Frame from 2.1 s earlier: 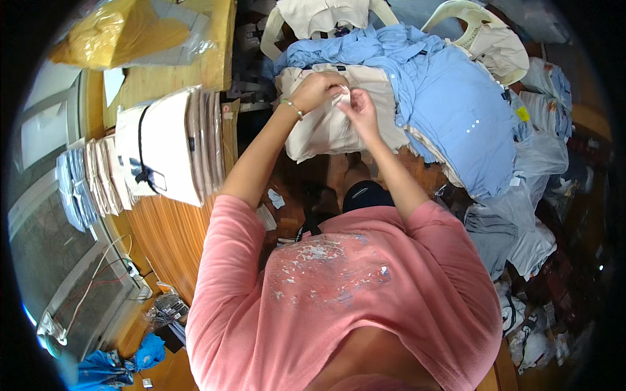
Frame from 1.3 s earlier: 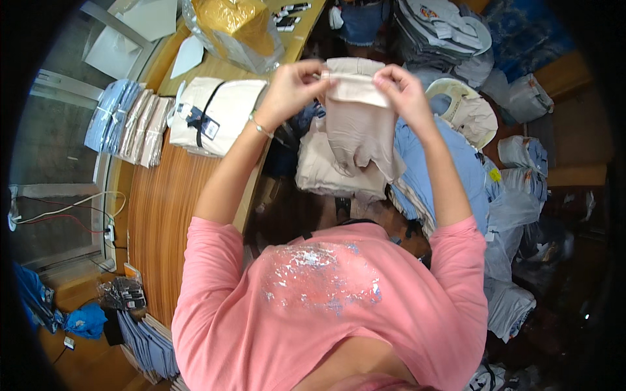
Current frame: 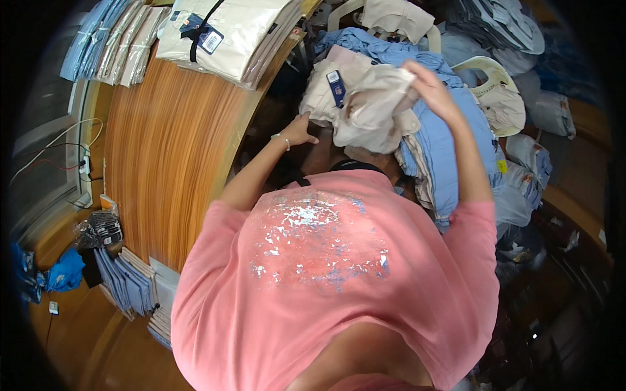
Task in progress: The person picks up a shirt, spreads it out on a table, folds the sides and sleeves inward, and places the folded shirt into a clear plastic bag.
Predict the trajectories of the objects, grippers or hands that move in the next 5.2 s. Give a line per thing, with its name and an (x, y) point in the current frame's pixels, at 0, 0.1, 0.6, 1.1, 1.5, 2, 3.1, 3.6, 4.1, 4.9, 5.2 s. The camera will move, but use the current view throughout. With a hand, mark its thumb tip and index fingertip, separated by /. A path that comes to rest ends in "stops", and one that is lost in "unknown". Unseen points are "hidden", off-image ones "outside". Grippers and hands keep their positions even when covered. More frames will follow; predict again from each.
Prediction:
cream long-sleeved shirt with hang tags: (370, 109) (421, 82) hidden (379, 82) (283, 125) (171, 249) (174, 217) (159, 233) (126, 258) (98, 210) (152, 179)
left hand: (320, 137)/(313, 105) (337, 125)/(334, 97) outside (275, 90)/(281, 88) (135, 183)/(141, 179) (94, 295)/(91, 289) (148, 254)/(148, 252) (121, 276)/(120, 273) (94, 293)/(93, 288) (79, 230)/(77, 226) (142, 236)/(134, 241)
right hand: (407, 81)/(397, 76) (501, 78)/(490, 67) (573, 152)/(577, 146) (483, 120)/(482, 113) (462, 30)/(456, 23) (232, 58)/(223, 55) (147, 150)/(147, 149) (141, 161)/(139, 156) (73, 154)/(68, 151) (117, 220)/(110, 208) (167, 200)/(160, 195)

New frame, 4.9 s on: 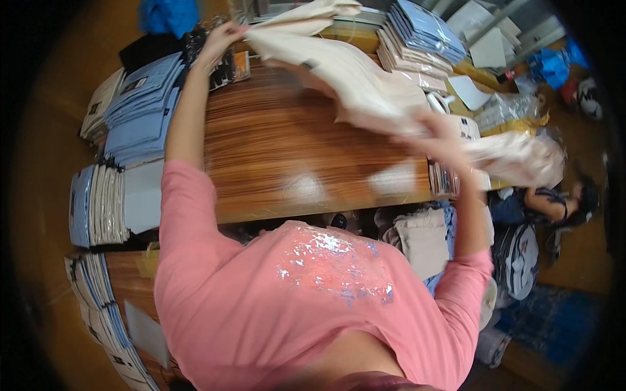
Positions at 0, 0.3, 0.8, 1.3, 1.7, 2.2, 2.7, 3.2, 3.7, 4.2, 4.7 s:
cream long-sleeved shirt with hang tags: (357, 86) (313, 122) (312, 136) (316, 147) (314, 146) (315, 147) (315, 144) (315, 143) (310, 143) stops
left hand: (248, 28)/(251, 24) (234, 122)/(222, 111) (235, 184)/(220, 183) (261, 145)/(256, 135) (241, 179)/(220, 173) (249, 175)/(253, 171) (223, 142)/(216, 140) (218, 118)/(214, 123) (220, 109)/(210, 114) (252, 157)/(244, 143) (175, 201)/(167, 188)
right hand: (409, 144)/(410, 131) (338, 159)/(337, 149) (413, 165)/(416, 160) (389, 173)/(394, 156) (400, 180)/(404, 163) (370, 149)/(367, 136) (384, 115)/(380, 108) (373, 87)/(372, 84) (372, 91)/(376, 80) (397, 140)/(405, 125) (396, 146)/(405, 129)

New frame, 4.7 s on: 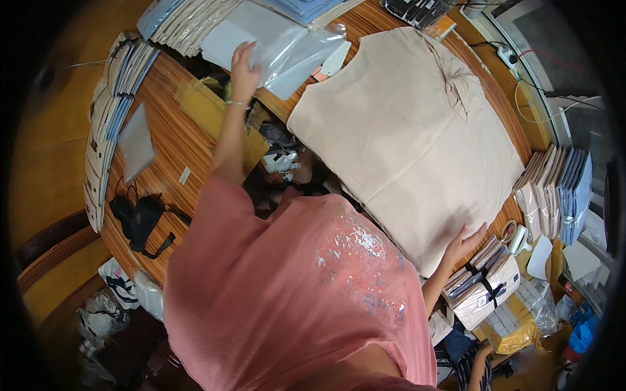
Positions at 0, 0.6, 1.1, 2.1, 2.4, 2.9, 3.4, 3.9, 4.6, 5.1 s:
cream long-sleeved shirt with hang tags: (411, 147) (411, 147) (411, 147) (411, 147) (411, 147) (411, 147) (412, 150) (429, 150) (437, 147) (440, 152)
thin translucent paper sheet: (240, 41) (261, 22) (415, 149) (378, 110) (377, 109) (410, 100) stops
left hand: (259, 66)/(263, 48) (269, 21)/(278, 14) (325, 100)/(329, 77) (345, 130)/(356, 113) (344, 129)/(355, 111) (338, 137)/(342, 118) (322, 146)/(335, 151) (374, 108)/(377, 90) (406, 120)/(406, 114) (407, 119)/(408, 113)
right hand: (466, 223)/(485, 221) (346, 68)/(360, 36) (442, 175)/(444, 171) (410, 140)/(432, 130) (408, 140)/(418, 128) (411, 153)/(423, 142) (424, 270)/(423, 268) (480, 249)/(482, 243) (468, 231)/(476, 238) (465, 246)/(468, 248)

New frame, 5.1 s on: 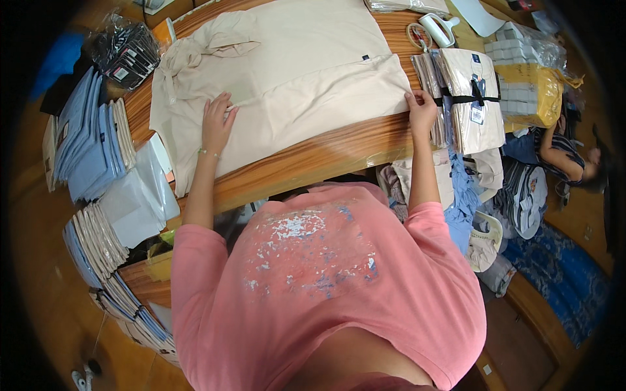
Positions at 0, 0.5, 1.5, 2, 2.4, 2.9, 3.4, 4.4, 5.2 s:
cream long-sleeved shirt with hang tags: (284, 83) (279, 95) (252, 110) (271, 114) (267, 101) (283, 92) (294, 116) (265, 135) (271, 138)
left hand: (236, 108)/(231, 104) (241, 121)/(236, 116) (204, 149)/(185, 140) (196, 173)/(211, 162) (202, 144)/(182, 136) (181, 59)/(169, 60) (182, 163)/(180, 158) (203, 198)/(200, 184) (206, 156)/(201, 156)
right hand: (408, 95)/(413, 93) (384, 115)/(388, 95) (191, 18)/(192, 17) (343, 114)/(343, 107) (352, 58)/(348, 50) (350, 9)/(347, 6) (417, 86)/(415, 78) (201, 99)/(187, 96) (343, 100)/(343, 96)

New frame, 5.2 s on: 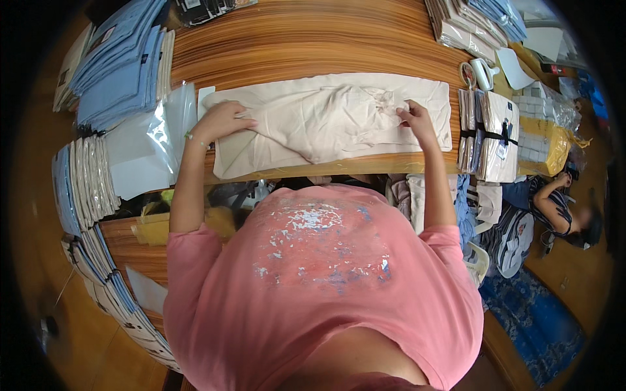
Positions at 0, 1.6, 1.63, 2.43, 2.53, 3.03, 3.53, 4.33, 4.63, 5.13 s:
cream long-sleeved shirt with hang tags: (328, 119) (335, 120) (335, 122) (322, 128) (305, 126) (303, 124) (299, 119) (294, 115) (326, 72) (337, 122)
left hand: (251, 118)/(242, 118) (383, 123)/(365, 99) (387, 128)/(369, 102) (284, 148)/(292, 141) (251, 135)/(253, 128) (244, 133)/(239, 131) (234, 130)/(236, 127) (234, 118)/(223, 120) (246, 95)/(246, 77) (298, 176)/(302, 160)
right hand: (399, 106)/(398, 102) (411, 105)/(406, 95) (411, 103)/(406, 93) (336, 86)/(319, 82) (296, 76)/(288, 70) (293, 78)/(295, 77) (283, 66)/(279, 63) (278, 60)/(283, 55) (396, 41)/(391, 24) (393, 162)/(382, 153)

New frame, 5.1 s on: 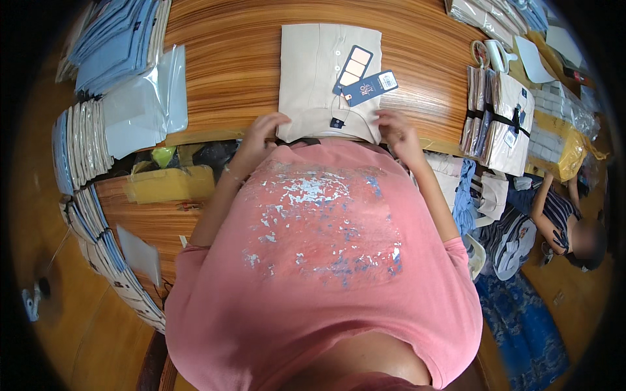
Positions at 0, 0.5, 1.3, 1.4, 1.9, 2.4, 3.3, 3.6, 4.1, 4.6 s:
clear plastic bag: (147, 98) (147, 98) (147, 98) (147, 98) (151, 108) (155, 99) (148, 22) outside outside outside
left hand: (282, 137)/(288, 120) (290, 126)/(289, 120) (337, 100)/(334, 85) (337, 101)/(333, 81) (144, 126)/(139, 133) (131, 102)/(129, 102) (151, 53)/(145, 35) outside (338, 3)/outside (288, 3)/(299, 3)
right hand: (390, 134)/(377, 122) (370, 129)/(374, 132) (383, 63)/(382, 59) (373, 56)/(373, 50) (286, 40)/(281, 34) (163, 103)/(153, 97) outside outside outside (384, 6)/outside

